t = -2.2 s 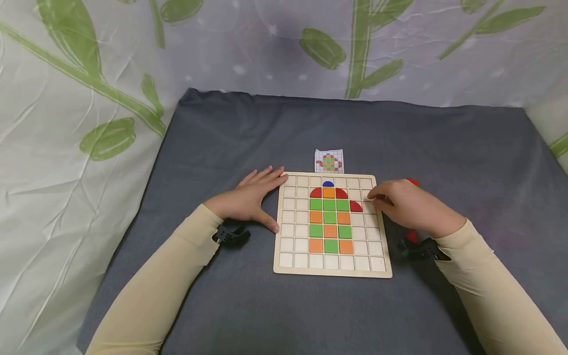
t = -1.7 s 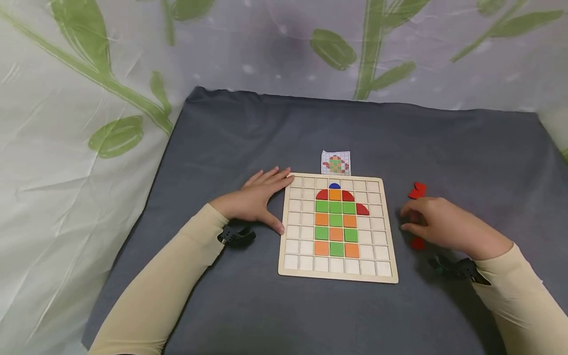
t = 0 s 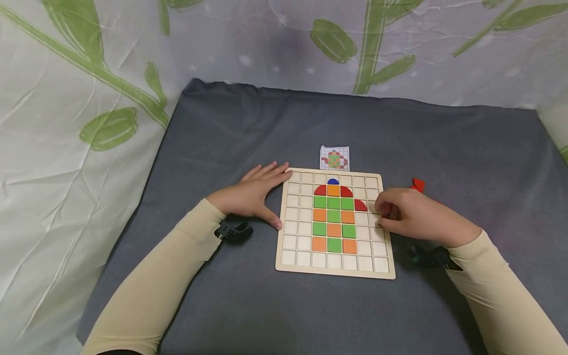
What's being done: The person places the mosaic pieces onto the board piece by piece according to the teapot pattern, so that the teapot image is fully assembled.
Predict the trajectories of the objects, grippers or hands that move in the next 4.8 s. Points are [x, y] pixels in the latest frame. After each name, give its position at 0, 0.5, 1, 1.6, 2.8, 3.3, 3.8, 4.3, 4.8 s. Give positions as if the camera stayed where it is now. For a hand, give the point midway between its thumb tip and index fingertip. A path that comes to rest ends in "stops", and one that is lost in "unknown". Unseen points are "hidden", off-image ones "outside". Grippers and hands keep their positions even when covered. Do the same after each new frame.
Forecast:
red quarter-circle tile: [419, 183] [419, 183] [419, 183] [418, 182] [385, 216] [378, 233] stops
right hand: [369, 219] [365, 222] [365, 217] [402, 183] [369, 221] [363, 238] [363, 236] [396, 203] [390, 207]

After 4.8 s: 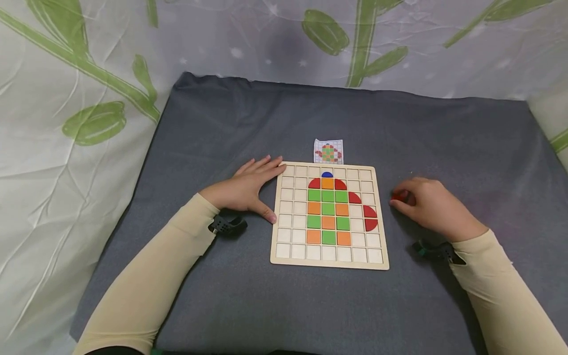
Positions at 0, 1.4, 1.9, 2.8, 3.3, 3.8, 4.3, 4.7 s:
red quarter-circle tile: [400, 196] [360, 240] stops
red quarter-circle tile: [430, 199] [430, 199] [430, 199] [432, 196] [429, 195] [406, 192] [355, 188] [323, 190]
right hand: [383, 200] [353, 242] [348, 242] [418, 192] [413, 198] [389, 197] [342, 192] [314, 196]

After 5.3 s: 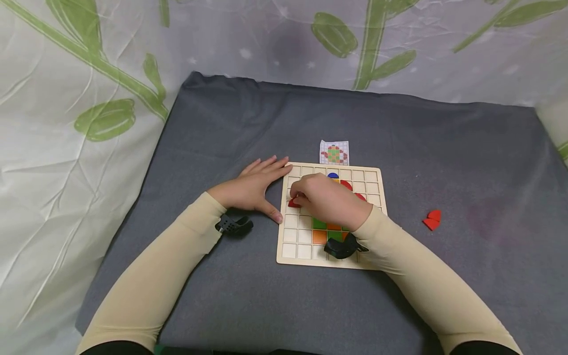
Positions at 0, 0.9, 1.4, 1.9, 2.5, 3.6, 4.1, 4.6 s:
red quarter-circle tile: [435, 215] [435, 215] hidden hidden [429, 208] [330, 196] [304, 205] [303, 209]
right hand: [288, 202] [313, 203] [359, 192] [402, 202] [419, 214] [323, 198] [299, 204] [298, 206]

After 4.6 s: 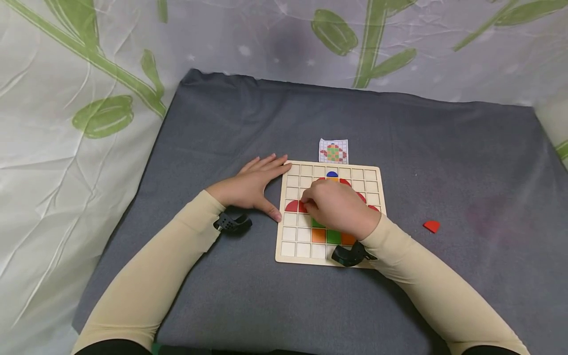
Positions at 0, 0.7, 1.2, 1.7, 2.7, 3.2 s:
red quarter-circle tile: [432, 227] hidden hidden [430, 225] [343, 207] hidden
right hand: [298, 205] [333, 205] [380, 210] [415, 226] [335, 210] unknown

